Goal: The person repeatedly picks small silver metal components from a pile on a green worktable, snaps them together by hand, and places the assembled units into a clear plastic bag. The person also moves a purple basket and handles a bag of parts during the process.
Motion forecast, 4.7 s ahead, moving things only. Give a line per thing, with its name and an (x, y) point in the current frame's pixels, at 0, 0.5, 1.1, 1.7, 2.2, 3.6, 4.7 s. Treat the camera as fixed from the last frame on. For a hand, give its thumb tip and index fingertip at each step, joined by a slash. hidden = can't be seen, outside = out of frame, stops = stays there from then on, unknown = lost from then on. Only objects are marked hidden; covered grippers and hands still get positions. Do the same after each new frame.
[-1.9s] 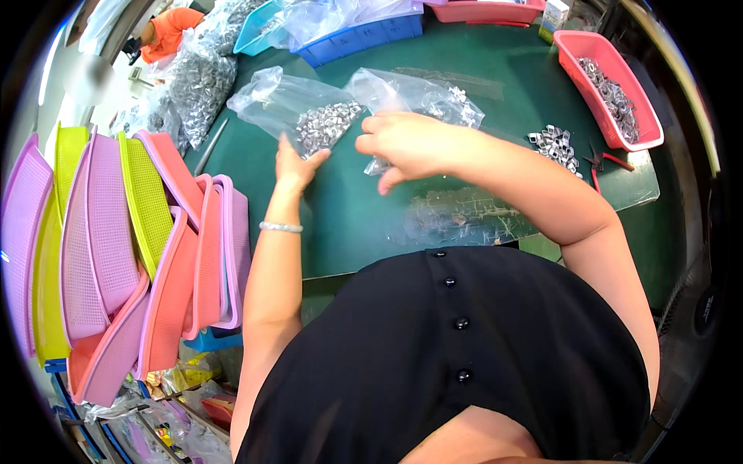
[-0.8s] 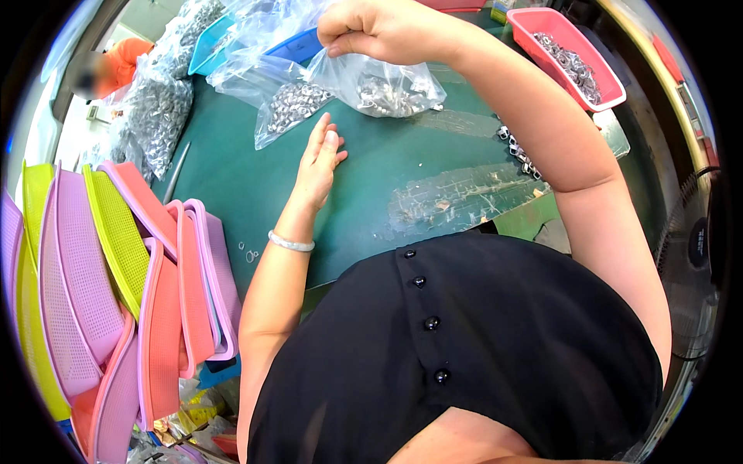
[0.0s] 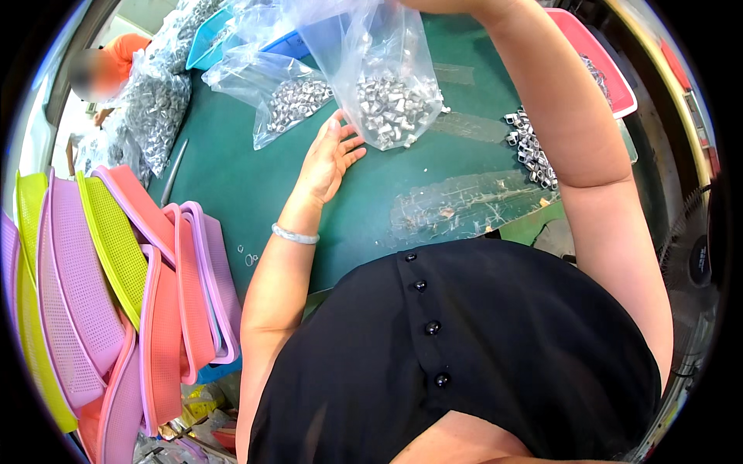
clear plastic bag: (374, 72) (241, 95) (243, 154) (249, 213) (271, 176) (253, 152) (241, 147)
pile of silver metal parts: (392, 109) (363, 106) stops
left hand: (328, 120)/(345, 114) (222, 188)/(211, 156) (222, 186)/(186, 167) (236, 156)/(202, 142) (232, 197)/(239, 178) (311, 157)/(274, 135) (298, 154)/(265, 135)
right hand: outside (354, 24)/(351, 28) (345, 123)/(310, 104) (268, 196)/(269, 187) (339, 187)/(311, 158) (291, 109)/(291, 57) (310, 82)/(310, 61)

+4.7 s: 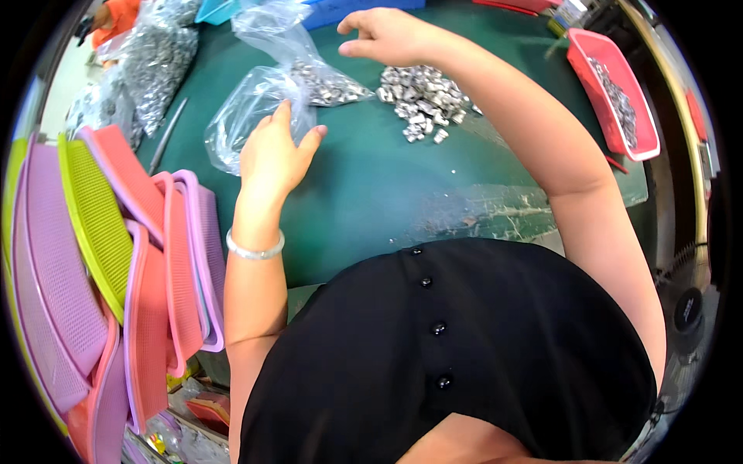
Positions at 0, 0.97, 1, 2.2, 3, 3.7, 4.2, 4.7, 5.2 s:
clear plastic bag: (253, 114) (267, 126) stops
small silver metal cap: hidden (413, 138) (414, 138) (398, 136) (416, 143) stops
left hand: (317, 130)/(281, 102) (412, 152)/(406, 140) (413, 150)/(408, 141) (394, 143)/(401, 133) (406, 149)/(415, 146) (406, 150)/(420, 153) (407, 151)/(420, 156) (407, 151)/(422, 159) (398, 145)/(419, 156)
right hand: (344, 51)/(345, 28) (420, 149)/(419, 133) (419, 149)/(419, 133) (435, 145)/(428, 131) (429, 136)/(422, 133) stops

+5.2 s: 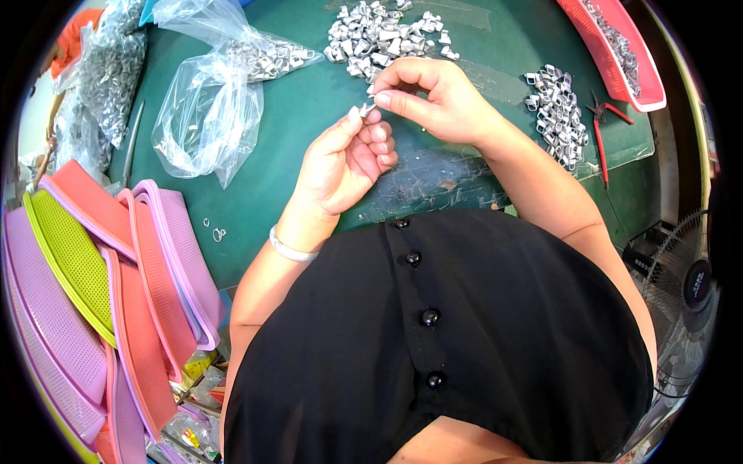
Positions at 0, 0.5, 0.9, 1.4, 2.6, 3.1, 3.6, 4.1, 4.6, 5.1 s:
small silver metal cap: (367, 109) (365, 107) (366, 102) (364, 103) (372, 104) (369, 106) (368, 109) (366, 116) (346, 122) (353, 126)
left hand: (350, 109)/(376, 118) (348, 107)/(371, 116) (353, 113)/(357, 93) (353, 114)/(357, 94) (376, 118)/(370, 99) (374, 118)/(367, 102) (373, 121)/(361, 106) (376, 124)/(356, 104) (356, 132)/(347, 109) (363, 134)/(359, 114)
right hand: (382, 99)/(377, 95) (382, 101)/(381, 96) (383, 107)/(376, 96) (384, 105)/(376, 95) (381, 106)/(373, 103) (381, 110)/(374, 102) (379, 108)/(371, 100) (382, 114)/(364, 106) (397, 97)/(391, 83) (396, 106)/(389, 93)

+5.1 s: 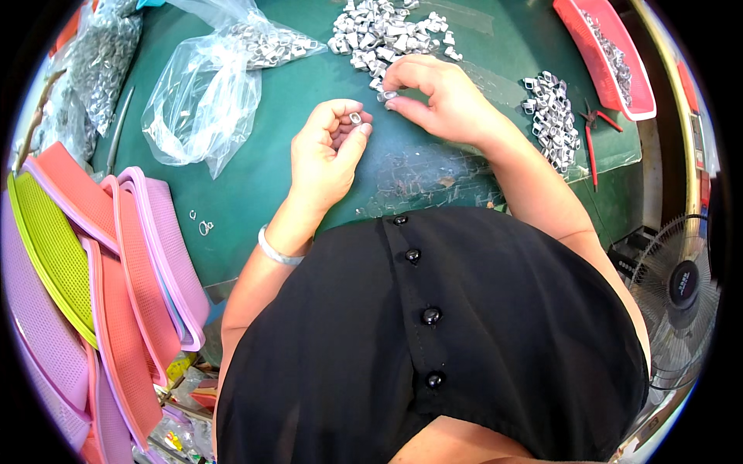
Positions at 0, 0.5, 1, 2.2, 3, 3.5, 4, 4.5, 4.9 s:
small silver metal cap: (355, 118) (360, 121) (360, 123) (369, 174) stops
small silver metal cap: (388, 96) (390, 106) (387, 110) (378, 111) stops
left hand: (364, 128)/(360, 108) (370, 131)/(368, 108) (369, 133)/(353, 96) (385, 134)/(366, 112) (361, 112)/(364, 106) (352, 108)/(361, 106) stops
right hand: (398, 101)/(393, 87) (393, 109)/(390, 101) (393, 116)/(387, 102) (388, 119)/(376, 92) (382, 115)/(365, 96) (385, 109)/(369, 92) (385, 104)/(374, 98) (390, 100)/(375, 93) (389, 106)/(375, 92)

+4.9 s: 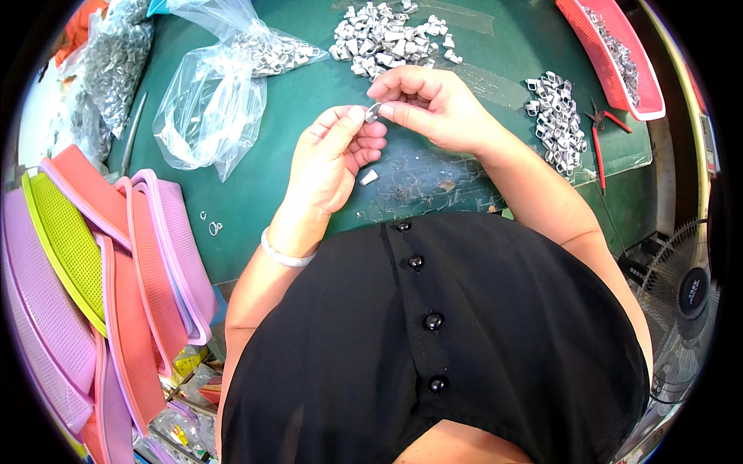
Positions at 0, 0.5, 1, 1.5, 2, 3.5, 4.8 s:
small silver metal cap: (371, 113) (365, 112) hidden hidden hidden hidden (350, 145)
small silver metal cap: hidden hidden (392, 112) (364, 118) (357, 121) (369, 110) (350, 121)
left hand: (354, 113)/(364, 114) (357, 120)/(357, 101) (350, 116)/(355, 109) (359, 118)/(370, 113) (355, 121)/(368, 114) (364, 124)/(373, 124) (340, 123)/(362, 100)
right hand: (387, 111)/(373, 97) (396, 98)/(379, 71) (405, 116)/(397, 100) (378, 122)/(367, 104) (369, 129)/(360, 112) (379, 118)/(360, 107) (406, 95)/(393, 82)

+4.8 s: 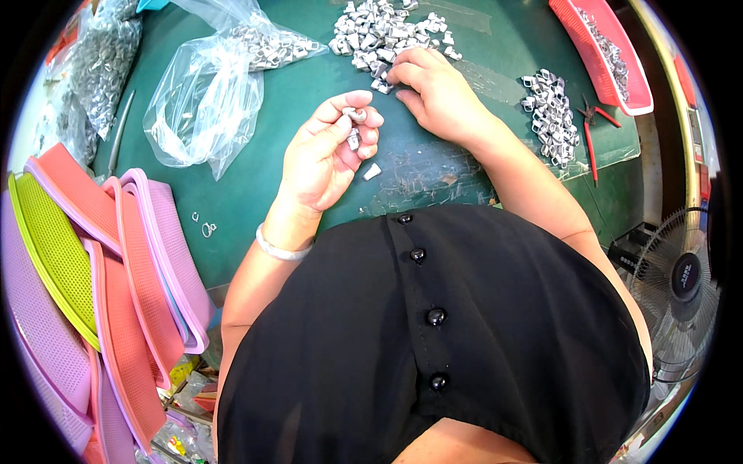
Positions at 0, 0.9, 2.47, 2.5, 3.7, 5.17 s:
small silver metal cap: (354, 139) (332, 124) hidden hidden hidden hidden
small silver metal cap: hidden (360, 101) (490, 105) stops
left hand: (344, 116)/(366, 94) (367, 116)/(360, 99) (357, 109)/(366, 103) (358, 109)/(368, 103) (371, 110)/(386, 112) (375, 114)/(384, 120)
right hand: (406, 91)/(394, 77) (377, 103)/(367, 96) (493, 98)/(492, 85) (494, 99)/(492, 85) (387, 121)/(378, 105) (394, 118)/(382, 104)

